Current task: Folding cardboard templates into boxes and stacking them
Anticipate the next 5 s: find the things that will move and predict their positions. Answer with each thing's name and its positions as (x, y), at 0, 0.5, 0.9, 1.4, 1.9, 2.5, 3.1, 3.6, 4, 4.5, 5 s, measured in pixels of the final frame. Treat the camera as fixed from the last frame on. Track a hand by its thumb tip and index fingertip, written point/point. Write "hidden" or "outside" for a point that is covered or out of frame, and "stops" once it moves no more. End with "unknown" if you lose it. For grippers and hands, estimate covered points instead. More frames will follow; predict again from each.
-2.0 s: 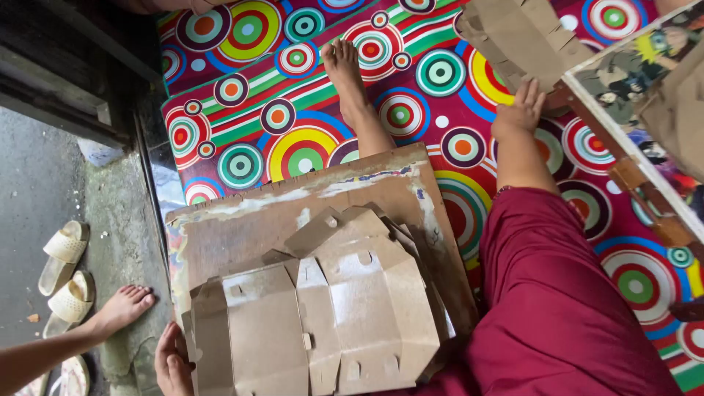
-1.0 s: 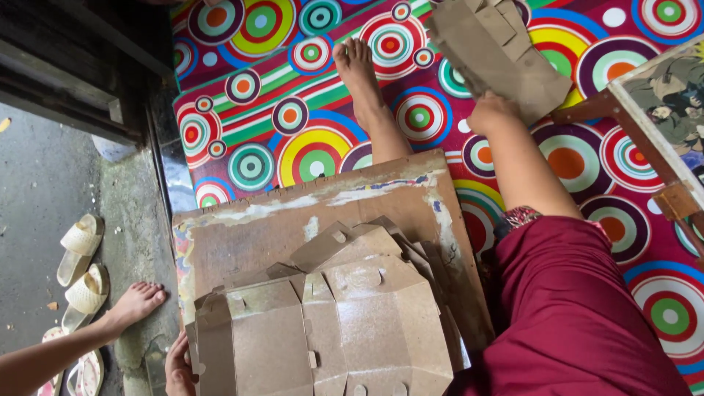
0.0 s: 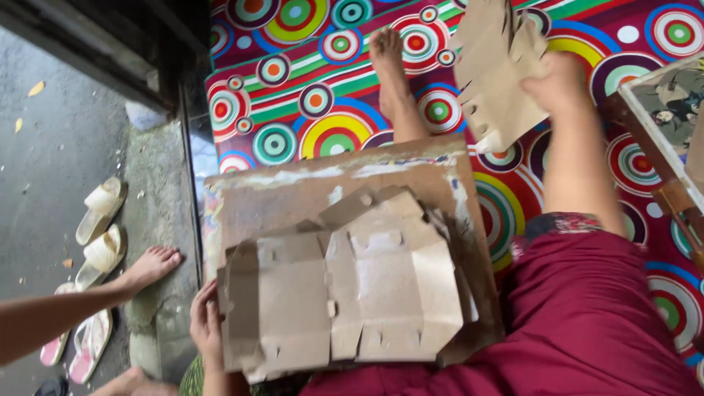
small bunch of flat brown cardboard templates: (500, 72) (428, 187) (351, 307) hidden hidden hidden hidden hidden hidden hidden hidden
large stack of flat brown cardboard templates: (341, 291) (341, 291) (341, 291) (326, 283) (274, 312) outside stops
brown cardboard box template: hidden hidden hidden hidden hidden (320, 250) (321, 329) (327, 345) (329, 374) (361, 363) (364, 328)
left hand: (210, 302)/(214, 287) (218, 300)/(214, 292) (189, 352)/(200, 305) (205, 311)/(206, 284) (253, 316)/(195, 293) (297, 301)/(292, 286) (286, 378)/(281, 379) outside outside outside outside

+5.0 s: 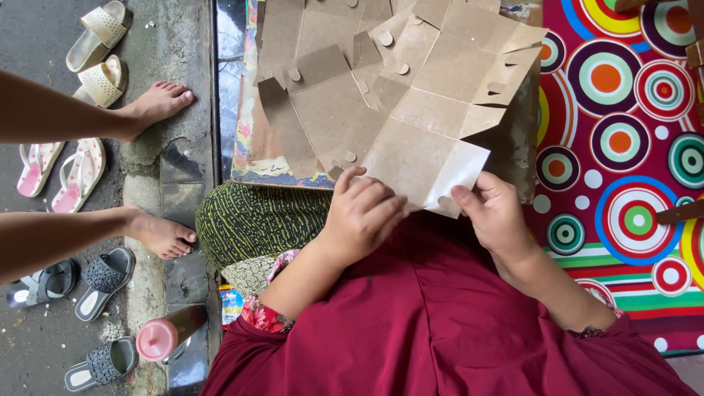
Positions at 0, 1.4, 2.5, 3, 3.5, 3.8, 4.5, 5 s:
brown cardboard box template: (445, 105) (440, 88) (437, 84) (436, 84) (435, 82) (430, 82) (436, 86) (445, 78)
left hand: (408, 210)/(403, 201) (419, 194)/(419, 190) (421, 194)/(423, 186) (417, 191)/(419, 185) (417, 192)/(419, 183) (416, 192)/(413, 190) (417, 194)/(413, 193) (378, 171)/(369, 153)
right hand: (454, 185)/(456, 189) (439, 185)/(445, 198) (429, 184)/(439, 189) (435, 181)/(438, 195) (431, 179)/(432, 193) (429, 180)/(429, 191) (424, 188)/(421, 168) (487, 171)/(489, 172)

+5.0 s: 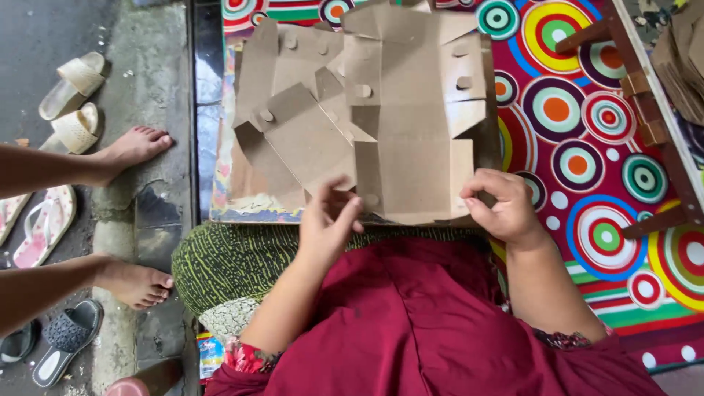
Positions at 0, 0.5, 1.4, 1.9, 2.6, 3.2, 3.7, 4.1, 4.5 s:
brown cardboard box template: (412, 116) (385, 126) (410, 127) (415, 120) (424, 114) (412, 113) (404, 112) (384, 124) (382, 126)
left hand: (356, 203)/(346, 186) (369, 210)/(366, 207) (385, 218)/(378, 207) (377, 214)/(371, 202) (379, 219)/(373, 206) (377, 218)/(369, 210) (373, 217)/(366, 209) (380, 213)/(373, 218) (380, 212)/(378, 222)
right hand: (459, 198)/(460, 199) (412, 220)/(413, 218) (398, 223)/(404, 227) (395, 224)/(386, 214) (381, 229)/(383, 212) (393, 227)/(387, 212) (398, 246)/(401, 227) (406, 218)/(415, 226) (395, 218)/(394, 218)

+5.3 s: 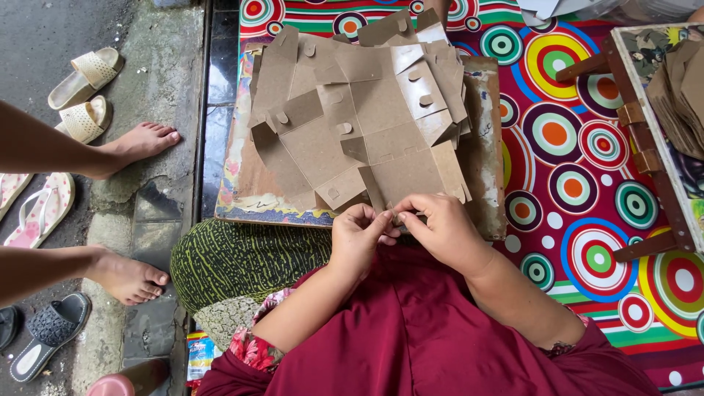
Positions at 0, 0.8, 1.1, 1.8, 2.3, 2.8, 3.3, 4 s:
brown cardboard box template: (391, 130) (388, 119) (362, 110) (369, 124) (372, 140) (370, 147) (384, 137) (399, 142)
left hand: (389, 210)/(385, 222) (398, 208)/(399, 212) (405, 220)/(392, 210) (394, 210)/(386, 190) (395, 191)/(397, 190) (399, 195)/(395, 201) (405, 203)/(398, 208) (417, 218)/(415, 218)
right hand: (403, 215)/(396, 215) (407, 205)/(394, 193) (402, 200)/(393, 191) (408, 200)/(406, 192) (419, 203)/(422, 198) (418, 200)/(430, 199) (413, 208)/(422, 212) (479, 198)/(486, 194)

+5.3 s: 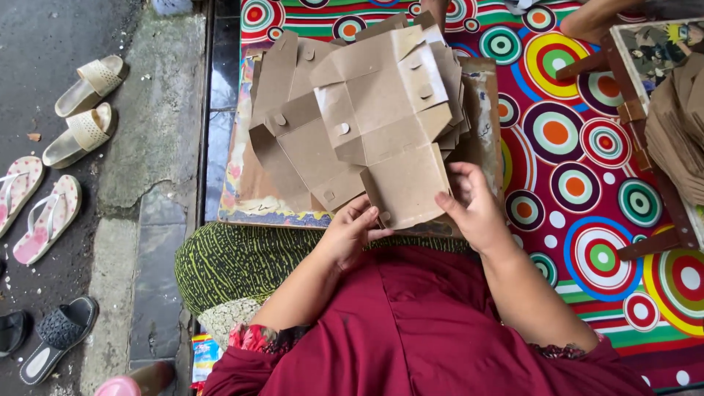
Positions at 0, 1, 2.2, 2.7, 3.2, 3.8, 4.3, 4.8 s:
large stack of flat brown cardboard templates: (308, 72) (308, 72) (308, 72) (308, 72) (369, 91) (355, 90) (359, 134) (364, 136)
brown cardboard box template: (387, 126) (439, 131) (510, 119) (577, 98) (594, 73) (498, 34) (505, 73) (531, 60)
brown cardboard box template: (310, 148) (310, 148) (310, 148) (346, 92) (355, 93) (351, 99) (357, 147) (362, 152)
left hand: (377, 208)/(383, 194) (381, 212)/(375, 216) (289, 207)/(253, 202) (266, 135)/(267, 139) (260, 75)/(247, 87) (279, 79)/(262, 87) (276, 128)/(264, 118) (278, 151)/(267, 130)
right hand: (437, 196)/(456, 162) (438, 238)/(466, 210) (598, 175)/(607, 149) (629, 182)/(637, 153) (564, 150)/(553, 128) (479, 87)/(469, 75) (493, 129)/(483, 115) (499, 120)/(494, 102)

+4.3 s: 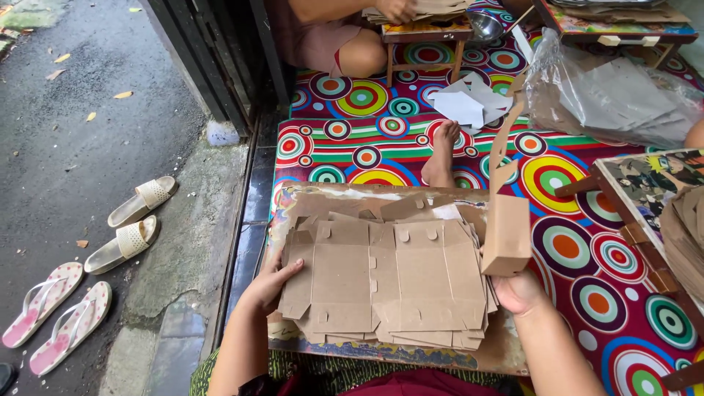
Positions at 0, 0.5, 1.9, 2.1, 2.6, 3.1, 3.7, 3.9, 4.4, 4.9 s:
large stack of flat brown cardboard templates: (385, 277) (392, 289) (387, 324) stops
brown cardboard box template: (508, 204) (529, 200) (547, 334) (548, 333) (620, 221) (407, 247) (406, 285) (424, 287) (436, 287) (357, 280)
brown cardboard box template: (380, 275) (384, 281) (365, 293) (365, 293) (365, 293) hidden hidden hidden hidden hidden
left hand: (307, 257)/(295, 242) (307, 276)/(297, 253) (283, 284)/(269, 277) (282, 285)/(269, 278) (249, 277)/(232, 263) (379, 319)/(351, 246) (351, 323)/(293, 283) (365, 318)/(362, 320) (392, 331)/(396, 339) (452, 387)/(447, 352)
right hand: (505, 251)/(493, 238) (510, 248)/(502, 232) (580, 387)/(577, 377) (581, 384)/(583, 376) (660, 321)/(668, 313) (496, 316)/(489, 277) (472, 268)/(461, 259) (478, 238)/(466, 236) (454, 379)/(455, 341) (450, 325)/(448, 298)

